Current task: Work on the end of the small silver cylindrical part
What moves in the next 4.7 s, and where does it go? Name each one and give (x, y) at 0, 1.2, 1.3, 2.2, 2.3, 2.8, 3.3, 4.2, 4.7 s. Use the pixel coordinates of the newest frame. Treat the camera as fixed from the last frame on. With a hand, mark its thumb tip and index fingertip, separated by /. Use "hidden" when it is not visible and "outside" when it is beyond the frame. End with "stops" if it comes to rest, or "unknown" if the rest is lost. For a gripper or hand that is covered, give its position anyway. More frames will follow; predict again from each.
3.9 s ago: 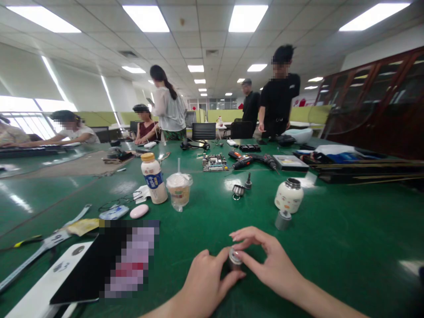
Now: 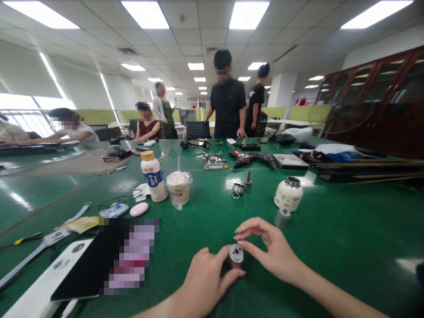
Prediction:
right hand: (240, 240)/(239, 233) (245, 235)/(243, 227) (245, 232)/(244, 220) (238, 250)/(232, 239) (239, 244)/(236, 233) (246, 233)/(243, 223) (239, 250)/(233, 243) (245, 229)/(244, 223) (235, 251)/(233, 247)

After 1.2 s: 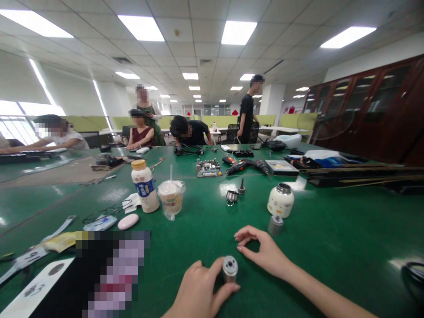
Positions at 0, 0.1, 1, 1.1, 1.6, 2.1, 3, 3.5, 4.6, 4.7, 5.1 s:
right hand: (239, 246)/(237, 236) (238, 242)/(238, 229) (232, 263)/(225, 251) (232, 255)/(229, 244) (239, 244)/(236, 233) (232, 262)/(226, 255) (238, 239)/(237, 233) (228, 264)/(225, 259) (232, 259)/(229, 252) (234, 248)/(235, 242) (238, 242)/(237, 233)

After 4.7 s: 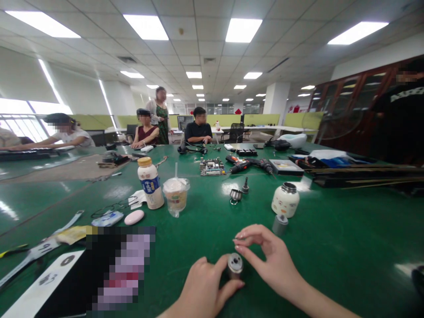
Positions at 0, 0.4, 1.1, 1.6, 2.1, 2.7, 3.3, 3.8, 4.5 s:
right hand: (239, 245)/(240, 239) (242, 239)/(242, 230) (241, 247)/(239, 238) (242, 238)/(244, 227) (240, 242)/(243, 226) (237, 261)/(233, 248) (243, 239)/(245, 227) (238, 251)/(241, 239) (235, 257)/(235, 243)

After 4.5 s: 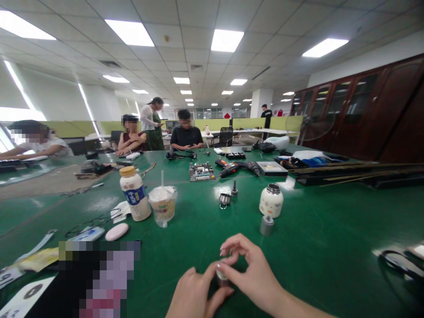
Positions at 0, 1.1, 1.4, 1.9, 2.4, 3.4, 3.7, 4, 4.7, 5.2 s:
right hand: (222, 263)/(222, 249) (223, 267)/(222, 259) (222, 262)/(224, 252) (223, 265)/(223, 250) (233, 244)/(231, 236) (224, 266)/(222, 254) (229, 246)/(233, 231) (231, 251)/(228, 241) (225, 259)/(223, 246) (230, 245)/(230, 233)

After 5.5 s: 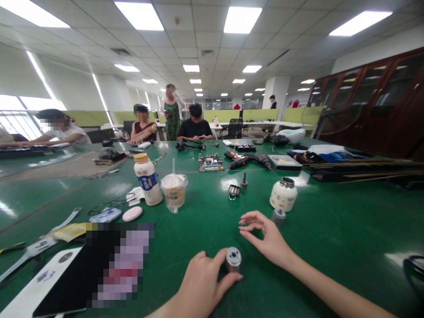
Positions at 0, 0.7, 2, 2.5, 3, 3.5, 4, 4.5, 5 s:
right hand: (242, 232)/(242, 222) (236, 255)/(233, 240) (234, 253)/(233, 239) (243, 233)/(243, 226) (234, 253)/(230, 249) (234, 253)/(232, 244) (242, 235)/(242, 228) (234, 254)/(231, 247) (234, 249)/(235, 237)

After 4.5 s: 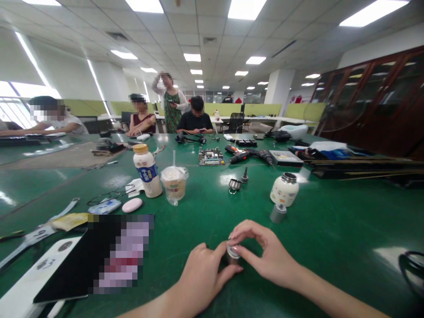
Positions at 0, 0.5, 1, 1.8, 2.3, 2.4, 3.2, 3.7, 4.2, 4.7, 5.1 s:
right hand: (235, 246)/(232, 239) (234, 241)/(236, 230) (241, 226)/(244, 217) (239, 234)/(239, 227) (240, 230)/(241, 221) (236, 242)/(233, 236) (247, 218)/(249, 209) (238, 242)/(235, 232) (237, 246)/(232, 231) (248, 215)/(249, 208) (240, 231)/(241, 224)

